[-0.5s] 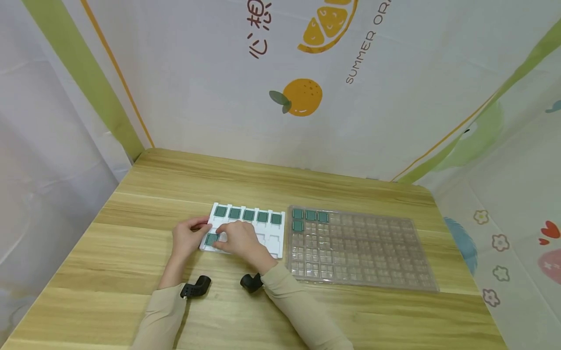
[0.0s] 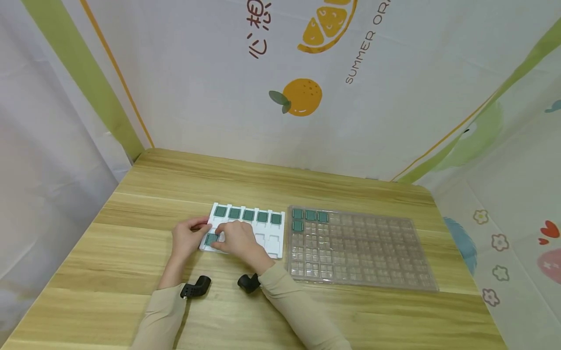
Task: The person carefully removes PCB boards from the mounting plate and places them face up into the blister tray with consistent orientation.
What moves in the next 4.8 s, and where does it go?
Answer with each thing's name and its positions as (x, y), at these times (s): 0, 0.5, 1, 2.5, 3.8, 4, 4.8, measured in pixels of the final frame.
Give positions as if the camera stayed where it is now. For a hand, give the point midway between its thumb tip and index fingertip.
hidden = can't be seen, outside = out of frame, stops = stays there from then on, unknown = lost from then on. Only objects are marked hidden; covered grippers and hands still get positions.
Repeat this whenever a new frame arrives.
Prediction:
green square PCB board: (211, 239) (211, 239) (217, 238) (261, 226) (297, 224) (300, 223) (310, 225)
right hand: (209, 240) (209, 240) (214, 239) (258, 228) (293, 226) (298, 226) (309, 228)

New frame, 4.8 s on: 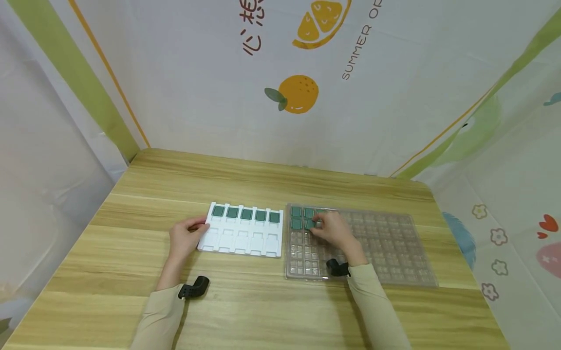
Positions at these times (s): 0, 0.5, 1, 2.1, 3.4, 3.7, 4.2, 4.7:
green square PCB board: (274, 217) (274, 217) (274, 217) (274, 217) (274, 216) (276, 216) (285, 218) (299, 218)
right hand: (307, 226) (306, 226) (303, 225) (277, 218) (268, 217) (270, 217) (278, 220) (291, 220)

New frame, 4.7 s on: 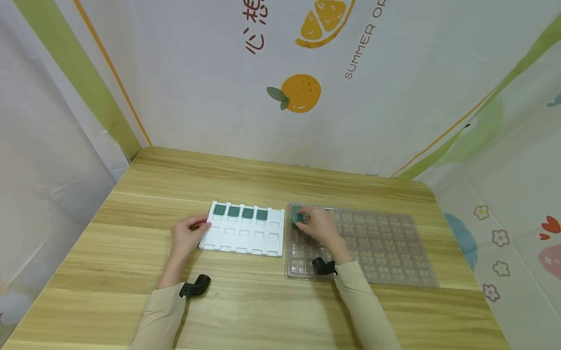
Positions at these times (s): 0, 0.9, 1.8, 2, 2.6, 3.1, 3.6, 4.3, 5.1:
green square PCB board: (301, 218) (317, 223) (323, 224) stops
right hand: (292, 219) (312, 223) (319, 226) (320, 226) (316, 223) (304, 220) (296, 219) (279, 219) (260, 214)

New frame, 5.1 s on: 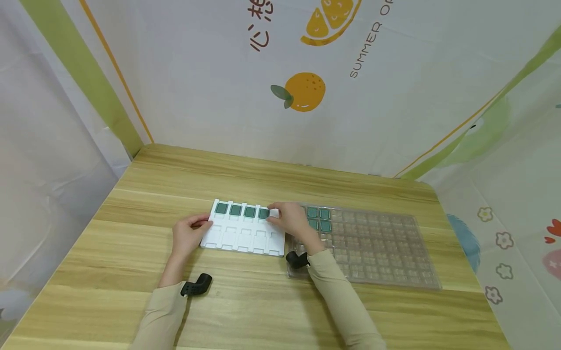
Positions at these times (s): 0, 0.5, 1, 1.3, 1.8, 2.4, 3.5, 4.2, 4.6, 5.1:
green square PCB board: (264, 213) (264, 213) (264, 213) (264, 213) (268, 212) (278, 214) (297, 220) (300, 228) (301, 233) (300, 234)
right hand: (263, 213) (260, 214) (261, 213) (261, 213) (265, 213) (275, 215) (292, 221) (296, 230) (297, 233) (297, 235)

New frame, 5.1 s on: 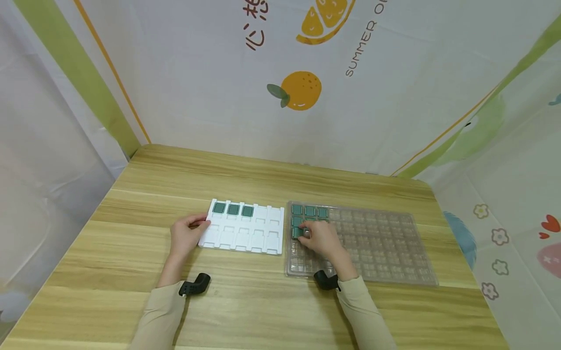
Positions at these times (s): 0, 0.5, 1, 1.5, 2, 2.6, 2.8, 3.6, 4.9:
right hand: (295, 234) (294, 234) (289, 228) (276, 221) (264, 218) (252, 215) (250, 213) (244, 212) (242, 211)

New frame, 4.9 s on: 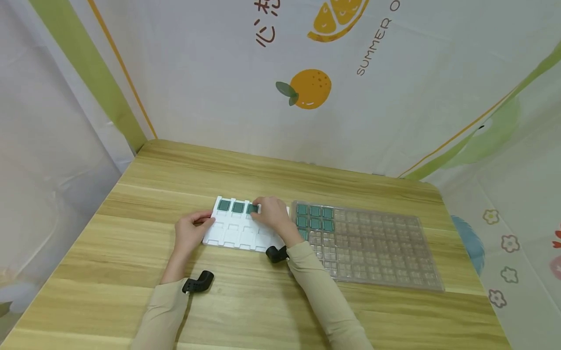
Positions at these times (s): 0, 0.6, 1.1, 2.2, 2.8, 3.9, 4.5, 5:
green square PCB board: (252, 209) (259, 210) (268, 212) (304, 221) (312, 226) (317, 234) stops
right hand: (247, 210) (254, 211) (263, 213) (295, 222) (308, 228) (312, 235) (312, 235) (303, 226)

